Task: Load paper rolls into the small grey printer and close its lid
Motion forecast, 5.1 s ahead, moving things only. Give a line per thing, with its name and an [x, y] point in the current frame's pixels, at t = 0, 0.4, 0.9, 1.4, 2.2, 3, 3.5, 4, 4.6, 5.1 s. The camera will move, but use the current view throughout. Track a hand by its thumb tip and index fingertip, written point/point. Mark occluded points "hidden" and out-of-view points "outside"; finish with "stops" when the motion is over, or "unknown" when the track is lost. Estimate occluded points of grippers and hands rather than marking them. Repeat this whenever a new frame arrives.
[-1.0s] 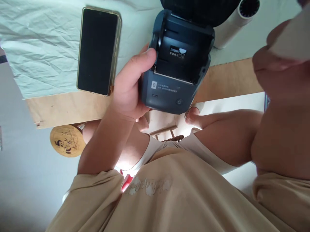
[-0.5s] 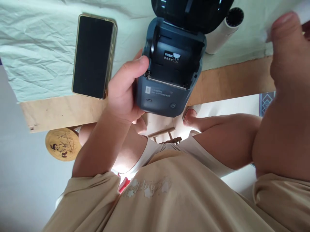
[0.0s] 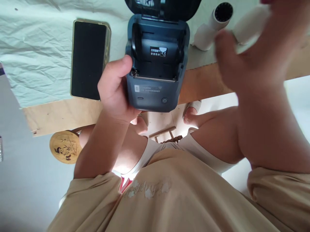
small grey label printer: [157, 64] [155, 67] [160, 65] [164, 71] [165, 69] [167, 69] [167, 68] [166, 71] [166, 70] [172, 67]
white paper roll with wide black core: [213, 27] [204, 31] [193, 41] [176, 54] [167, 75] [163, 104] [163, 102] [162, 105] [159, 104] [176, 64]
left hand: [120, 49]/[155, 55] [111, 37]/[155, 59] [139, 53]/[151, 50] [153, 57]/[157, 47] [163, 92]/[157, 39] [155, 61]/[155, 54] [155, 63]/[156, 59] [122, 36]/[161, 51] [119, 41]/[161, 50] [142, 59]/[164, 51]
right hand: [205, 46]/outside [205, 56]/[196, 15] unknown

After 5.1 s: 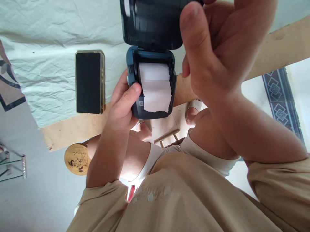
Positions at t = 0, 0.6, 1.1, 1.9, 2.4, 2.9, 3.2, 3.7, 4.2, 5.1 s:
white paper roll with wide black core: [155, 77] [154, 82] [166, 71] [185, 53] stops
white paper roll with narrow core: [230, 22] [230, 22] [230, 22] [230, 22] outside [154, 72] [145, 70] [142, 86] [145, 88] [150, 111]
left hand: [125, 78]/[144, 68] [135, 72]/[151, 70] [122, 68]/[147, 70] [117, 74]/[143, 74] [122, 76]/[145, 75] [130, 73]/[142, 74] [131, 76]/[144, 76] [129, 80]/[143, 74] [149, 102]/[137, 62] [150, 104]/[140, 66]
right hand: [190, 2]/[177, 12] [160, 83]/[160, 77] unknown

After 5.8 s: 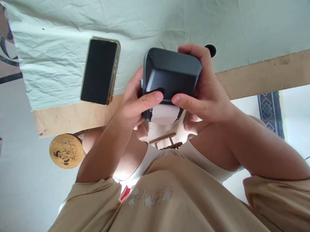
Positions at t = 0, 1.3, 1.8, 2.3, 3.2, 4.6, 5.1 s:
small grey label printer: [170, 82] [165, 77] [169, 78] [170, 82] [163, 79] [164, 77] hidden
white paper roll with narrow core: [165, 114] [165, 104] [164, 103] [172, 81] hidden [251, 46] hidden
left hand: [168, 92]/[165, 73] [131, 58]/[164, 62] [137, 58]/[162, 65] [154, 69]/[169, 69] [140, 61]/[166, 64] [138, 57]/[170, 50] unknown
right hand: [172, 103]/[177, 52] [181, 85]/[188, 39] [181, 92]/[196, 58] unknown

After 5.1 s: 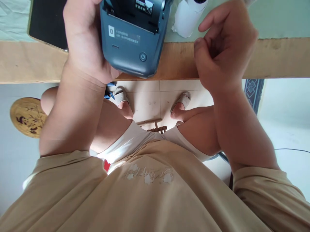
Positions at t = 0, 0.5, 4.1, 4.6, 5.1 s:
white paper roll with wide black core: [189, 16] [189, 16] [141, 70] [135, 70] [137, 70]
right hand: [203, 48]/[199, 38] outside outside outside outside

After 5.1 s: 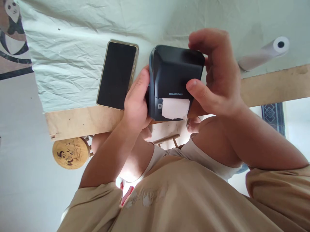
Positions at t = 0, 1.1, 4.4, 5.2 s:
white paper roll with wide black core: [175, 109] [181, 81] hidden [226, 58]
white paper roll with narrow core: [264, 54] hidden [183, 73] [178, 86]
left hand: [144, 64]/[169, 68] [167, 63]/[177, 73] [159, 69]/[176, 73] [173, 93]/[168, 71]
right hand: [186, 87]/[183, 48] [223, 58]/[209, 58] [193, 81]/[187, 71] [184, 106]/[183, 102]

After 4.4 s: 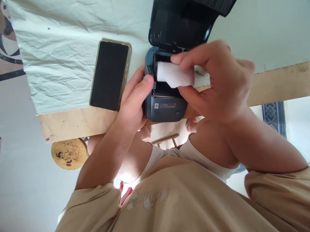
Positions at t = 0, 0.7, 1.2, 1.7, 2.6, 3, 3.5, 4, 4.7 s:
white paper roll with narrow core: [175, 74] [169, 88] [167, 89] [173, 93] [170, 114] [167, 116] [167, 113] [168, 115] [169, 116]
left hand: [148, 71]/[167, 73] [164, 95]/[160, 71] [161, 100]/[158, 69] [166, 108]/[159, 63] [160, 104]/[156, 61] [160, 84]/[161, 68] [159, 81]/[162, 66] [162, 90]/[166, 72] [115, 67]/[161, 46]
right hand: [186, 81]/[179, 71] [176, 108]/[175, 104] [180, 95]/[175, 90] [199, 77]/[201, 69] [178, 98]/[181, 54] [174, 105]/[177, 53] [173, 104]/[174, 49] [176, 101]/[178, 50] [177, 103]/[178, 60]

